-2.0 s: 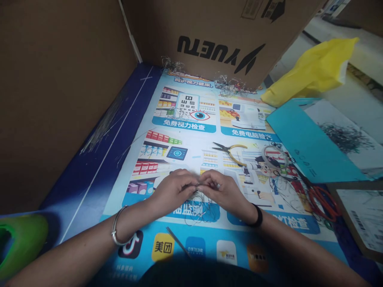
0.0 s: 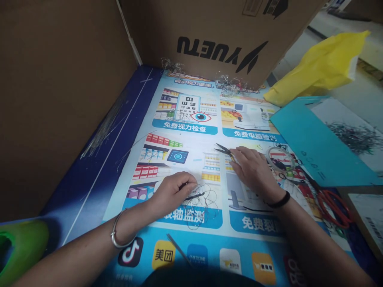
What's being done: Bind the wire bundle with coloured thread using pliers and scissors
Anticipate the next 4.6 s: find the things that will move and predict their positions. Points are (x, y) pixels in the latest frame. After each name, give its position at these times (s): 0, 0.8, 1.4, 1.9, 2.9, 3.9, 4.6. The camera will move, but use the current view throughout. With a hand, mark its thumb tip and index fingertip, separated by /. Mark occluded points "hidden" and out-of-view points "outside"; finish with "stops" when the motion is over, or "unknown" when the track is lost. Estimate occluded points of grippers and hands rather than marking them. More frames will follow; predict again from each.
yellow-handled needle-nose pliers: (231, 153) (229, 175) (227, 189) (223, 193) (218, 207) (228, 201) (222, 199)
left hand: (194, 184)/(195, 191) (194, 185)/(194, 192) (193, 186)/(193, 192) (193, 186)/(193, 192) (196, 192)/(197, 196) (195, 194)/(197, 195) (193, 189)/(193, 194)
right hand: (233, 162)/(230, 151) (232, 181)/(229, 176) (232, 196)/(226, 188) (230, 201)/(223, 192) (227, 212)/(224, 207) (235, 207)/(229, 198) (231, 205)/(225, 196)

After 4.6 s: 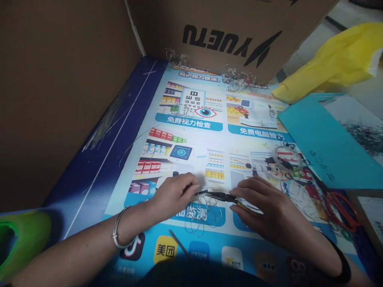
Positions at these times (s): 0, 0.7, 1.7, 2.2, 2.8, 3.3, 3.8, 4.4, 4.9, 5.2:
yellow-handled needle-nose pliers: (228, 198) (216, 206) (214, 210) (211, 210) (211, 214) (224, 211) (225, 214) (227, 211) stops
left hand: (197, 186)/(196, 191) (197, 186)/(197, 192) (198, 186)/(196, 192) (201, 199)/(196, 195) (206, 202)/(193, 198) (202, 196)/(193, 196) (200, 194)/(190, 196) (200, 197)/(189, 201) (200, 196)/(190, 202) (201, 199)/(192, 205)
right hand: (237, 204)/(230, 195) (221, 213)/(215, 203) (223, 219)/(217, 207) (220, 219)/(215, 208) (225, 219)/(216, 213) (235, 218)/(227, 208) (237, 224)/(228, 212) (237, 224)/(229, 210) (233, 223)/(226, 210) (232, 220)/(227, 204)

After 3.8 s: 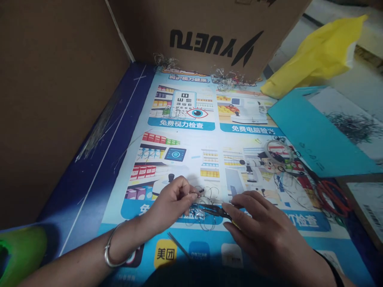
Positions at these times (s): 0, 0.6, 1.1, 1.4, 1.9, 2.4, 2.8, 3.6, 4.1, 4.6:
left hand: (196, 194)/(185, 197) (195, 197)/(185, 202) (196, 196)/(186, 203) (196, 199)/(188, 206) (196, 199)/(188, 204) (198, 199)/(190, 204) (197, 202)/(196, 203) (198, 198)/(200, 202) (196, 195)/(195, 205) (195, 197)/(195, 205)

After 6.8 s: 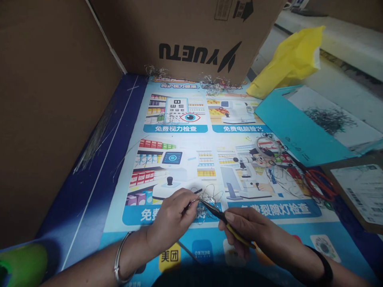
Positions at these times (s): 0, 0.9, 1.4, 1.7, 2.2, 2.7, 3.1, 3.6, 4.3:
left hand: (195, 202)/(200, 199) (195, 203)/(201, 201) (194, 202)/(199, 201) (195, 202)/(200, 201) (196, 204)/(199, 204) (195, 204)/(197, 206) (193, 199)/(194, 207) (195, 199)/(199, 202) (195, 199)/(198, 203)

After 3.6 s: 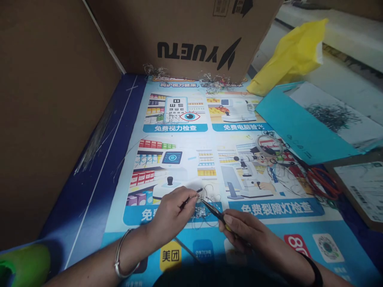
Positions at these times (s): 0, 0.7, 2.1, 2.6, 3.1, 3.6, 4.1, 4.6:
yellow-handled needle-nose pliers: (220, 216) (219, 216) (221, 220) (218, 218) (218, 218) (215, 211) (213, 201) (213, 203)
left hand: (195, 199)/(199, 202) (195, 199)/(198, 203) (196, 202)/(199, 206) (197, 203)/(200, 203) (198, 204)/(201, 205) (193, 196)/(195, 203) (193, 189)/(192, 196) (197, 192)/(193, 199)
right hand: (224, 214)/(223, 235) (224, 213)/(222, 234) (228, 225)/(230, 242) (224, 222)/(233, 241) (221, 218)/(228, 240) (215, 215)/(224, 228) (213, 205)/(226, 217) (217, 206)/(227, 222)

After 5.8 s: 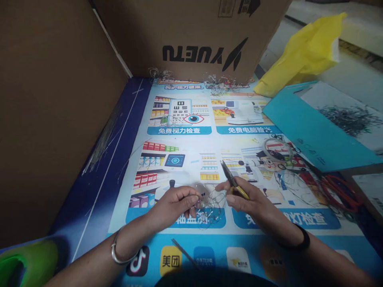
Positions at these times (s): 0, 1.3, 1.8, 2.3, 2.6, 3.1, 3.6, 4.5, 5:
yellow-handled needle-nose pliers: (232, 182) (226, 182) (225, 183) (224, 185) (225, 185) (228, 188) (221, 215) (222, 217) (223, 219)
left hand: (199, 197)/(201, 204) (194, 189)/(193, 199) (196, 196)/(197, 204) (196, 198)/(199, 203) (197, 196)/(197, 204) (195, 197)/(196, 202) (197, 198)/(198, 205) (199, 202)/(202, 209) (198, 205)/(202, 211)
right hand: (226, 196)/(222, 190) (221, 196)/(224, 197) (220, 195)/(222, 198) (219, 197)/(222, 198) (219, 196)/(222, 198) (225, 197)/(224, 198) (225, 220)/(224, 235) (225, 215)/(226, 235) (225, 217)/(230, 238)

